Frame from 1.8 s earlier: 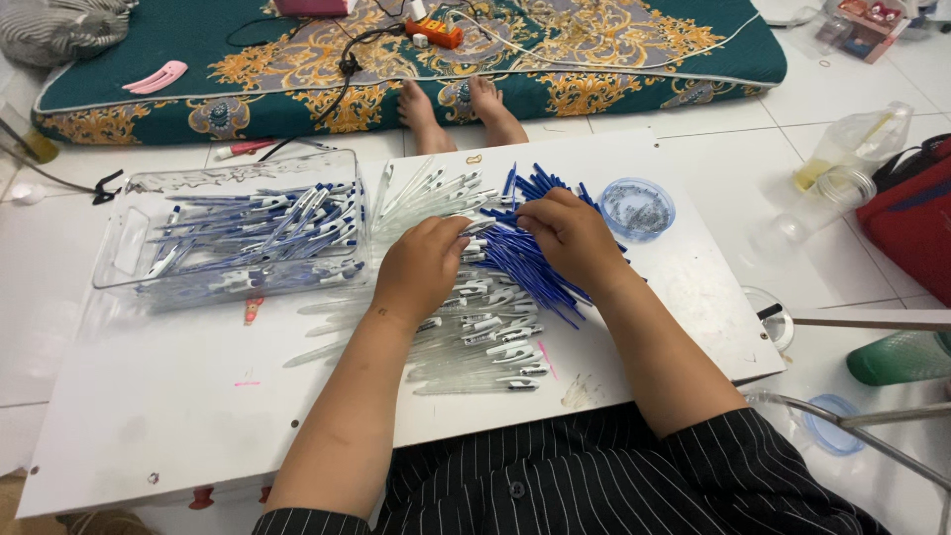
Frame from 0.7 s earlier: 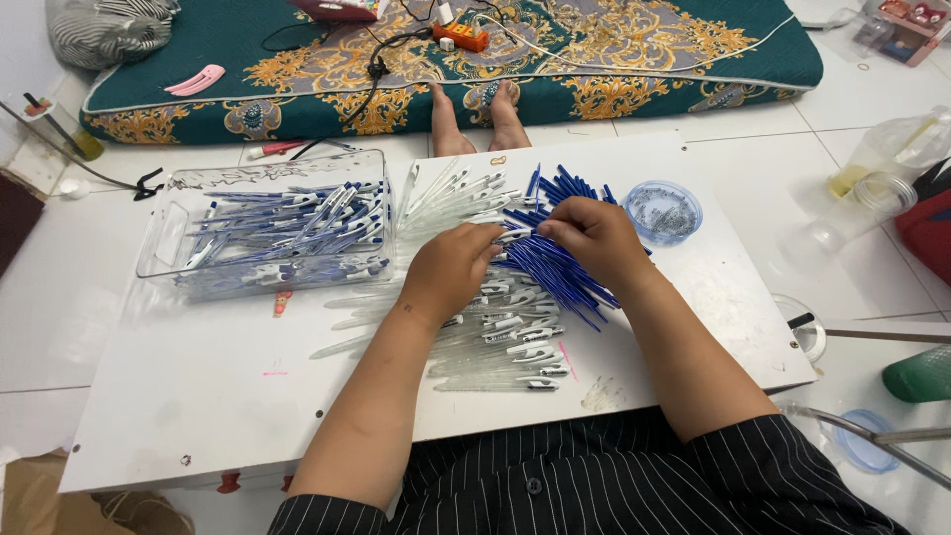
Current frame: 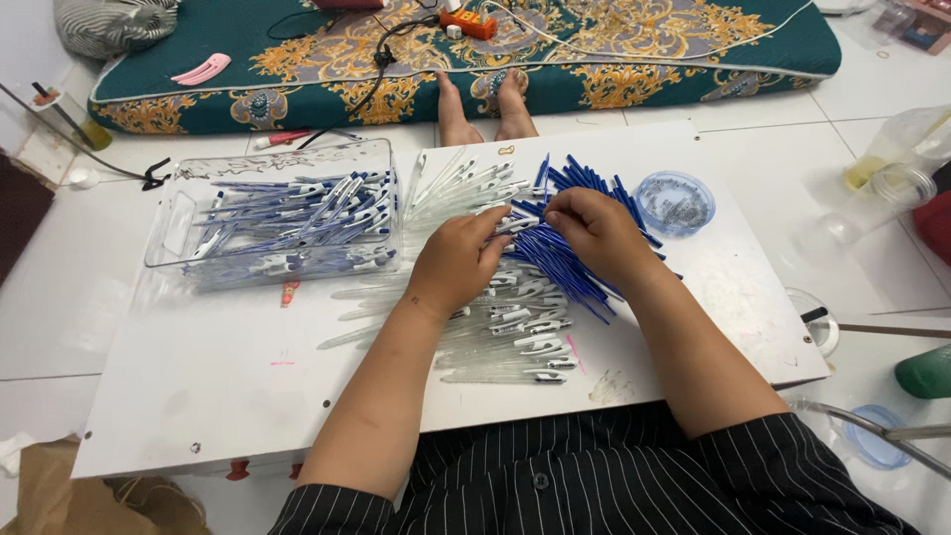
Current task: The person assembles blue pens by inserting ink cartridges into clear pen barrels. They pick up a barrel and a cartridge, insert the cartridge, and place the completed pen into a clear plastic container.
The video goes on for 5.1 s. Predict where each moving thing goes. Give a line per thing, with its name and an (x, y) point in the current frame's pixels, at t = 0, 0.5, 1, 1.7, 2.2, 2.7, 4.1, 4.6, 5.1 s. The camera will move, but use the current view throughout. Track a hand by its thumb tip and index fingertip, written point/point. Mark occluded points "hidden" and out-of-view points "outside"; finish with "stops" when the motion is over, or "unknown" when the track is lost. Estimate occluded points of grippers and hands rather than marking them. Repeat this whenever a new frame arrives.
left hand: (506, 237)/(511, 208) (510, 241)/(512, 209) (513, 243)/(516, 219) (503, 236)/(501, 204) (509, 241)/(511, 210) (509, 242)/(509, 214) (454, 195)/(456, 199) (467, 249)/(470, 241) (467, 248)/(470, 246)
right hand: (553, 209)/(546, 207) (549, 204)/(548, 227) (548, 198)/(552, 243) (549, 207)/(543, 200) (548, 204)/(544, 218) (549, 199)/(546, 226) (631, 167)/(627, 171) (646, 179)/(649, 177) (656, 204)/(663, 199)

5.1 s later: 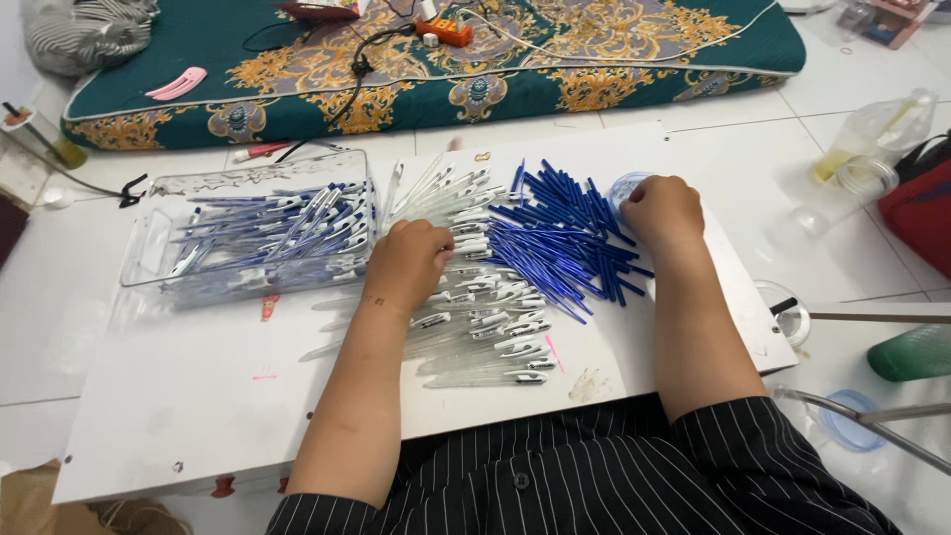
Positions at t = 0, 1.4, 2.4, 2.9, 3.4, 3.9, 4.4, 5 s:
clear pen barrel with white clip: hidden hidden (460, 220) (475, 221) (480, 225) (479, 224) (472, 218) (474, 218)
left hand: (447, 255)/(450, 252) (452, 240)/(451, 242) (458, 230)/(459, 212) (456, 232)/(478, 216) (461, 237)/(481, 222) (465, 233)/(481, 226) (459, 228)/(469, 219) (461, 230)/(469, 220)
right hand: (631, 204)/(638, 200) (636, 191)/(636, 189) (640, 181)/(639, 171) (541, 196)/(525, 193) (523, 209)/(505, 203) (517, 212)/(512, 208) (511, 269)/(521, 264) (511, 266)/(517, 261)

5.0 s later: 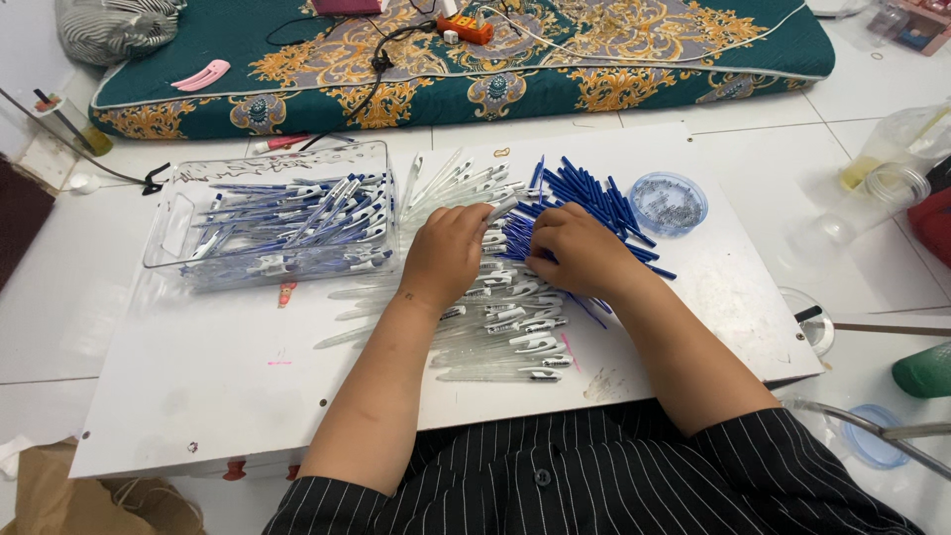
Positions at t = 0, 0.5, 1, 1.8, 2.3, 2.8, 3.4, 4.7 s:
thin blue ink cartridge: hidden hidden hidden (553, 216) (599, 176) (545, 204) hidden hidden
right hand: (530, 263)/(536, 258) (532, 258)/(543, 252) (533, 255)/(540, 252) (561, 215)/(539, 190) (574, 183)/(560, 183) (531, 212)/(526, 203) (653, 199)/(665, 188) (595, 197)/(594, 193)

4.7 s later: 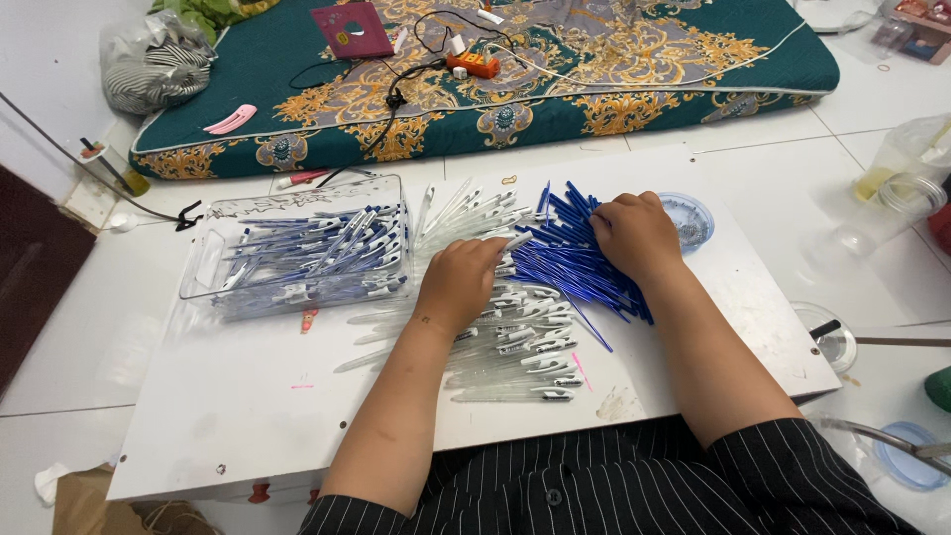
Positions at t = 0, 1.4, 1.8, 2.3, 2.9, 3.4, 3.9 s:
right hand: (599, 221)/(598, 216) (574, 212)/(569, 204) (580, 209)/(574, 203) (583, 207)/(577, 200) (581, 208)/(575, 201) (580, 207)/(574, 201) (573, 212)/(567, 207)

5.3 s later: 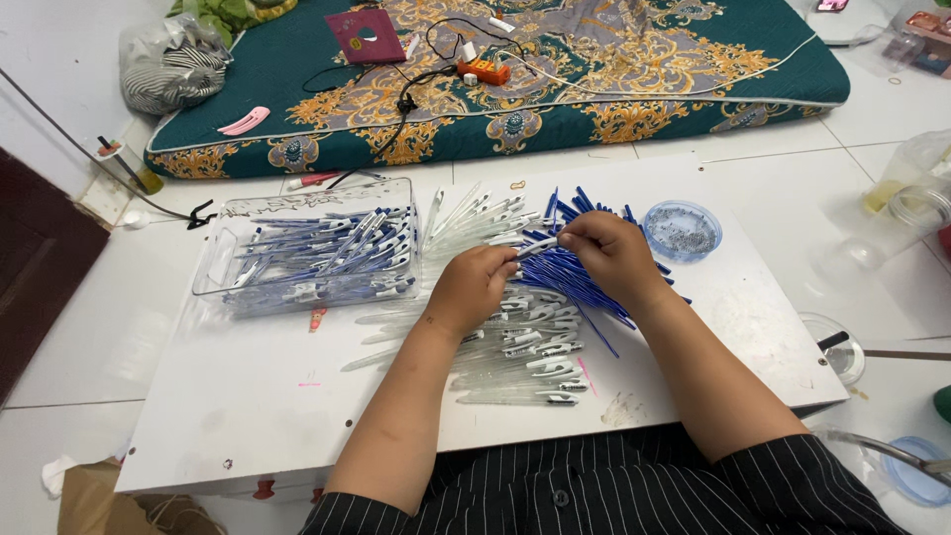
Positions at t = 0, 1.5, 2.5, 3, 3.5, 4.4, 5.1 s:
clear pen barrel with white clip: hidden hidden hidden (487, 230) (524, 247) (518, 244) (512, 236)
left hand: (514, 264)/(521, 254) (496, 259)/(503, 250) (485, 268)/(482, 259) (482, 240)/(490, 227) (518, 258)/(524, 242) (515, 257)/(512, 245) (507, 245)/(507, 238)
right hand: (564, 230)/(559, 235) (659, 196)/(661, 192) (670, 227)/(675, 222) (673, 186)/(668, 184) (555, 239)/(542, 232) (547, 241)/(548, 229) (560, 242)/(560, 241)

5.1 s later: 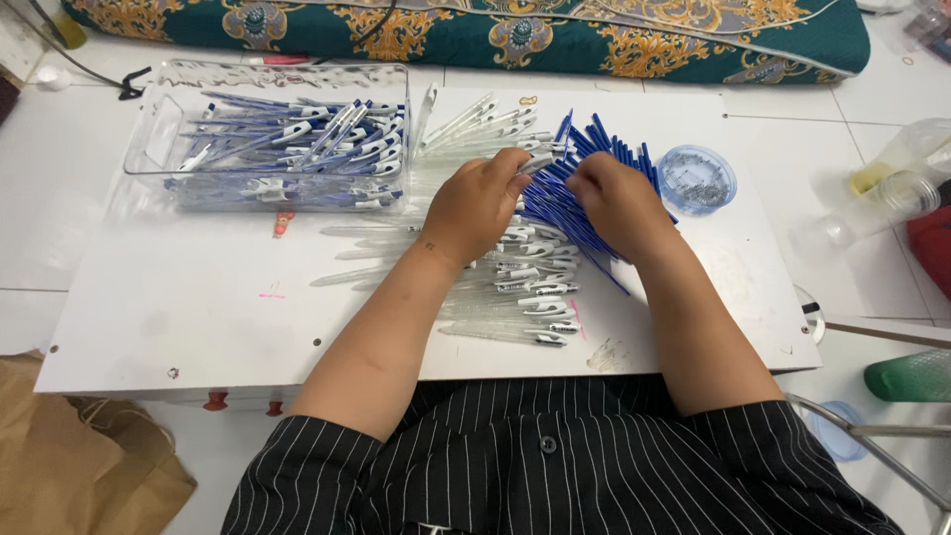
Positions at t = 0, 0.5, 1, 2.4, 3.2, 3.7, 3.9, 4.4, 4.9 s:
clear pen barrel with white clip: (532, 163) (547, 197) (544, 210) (526, 184) (519, 179) (497, 150) (507, 173) (536, 185) (534, 189)
thin blue ink cartridge: hidden (600, 153) (587, 165) (624, 147) hidden hidden hidden hidden hidden
blue plastic pen tube: hidden hidden hidden hidden hidden hidden hidden (647, 195) (587, 190)
left hand: (525, 174)/(524, 166) (548, 207)/(566, 171) (539, 200)/(577, 182) (518, 192)/(536, 169) (519, 194)/(530, 163) (515, 154)/(507, 128) (525, 182)/(507, 151) (521, 200)/(526, 188) (510, 192)/(529, 175)
right hand: (576, 180)/(576, 178) (615, 140)/(617, 127) (597, 149)/(589, 139) (604, 154)/(588, 151) (571, 168)/(575, 132) (668, 217)/(664, 205) (676, 212)/(671, 200) (658, 197)/(651, 182) (609, 188)/(596, 180)

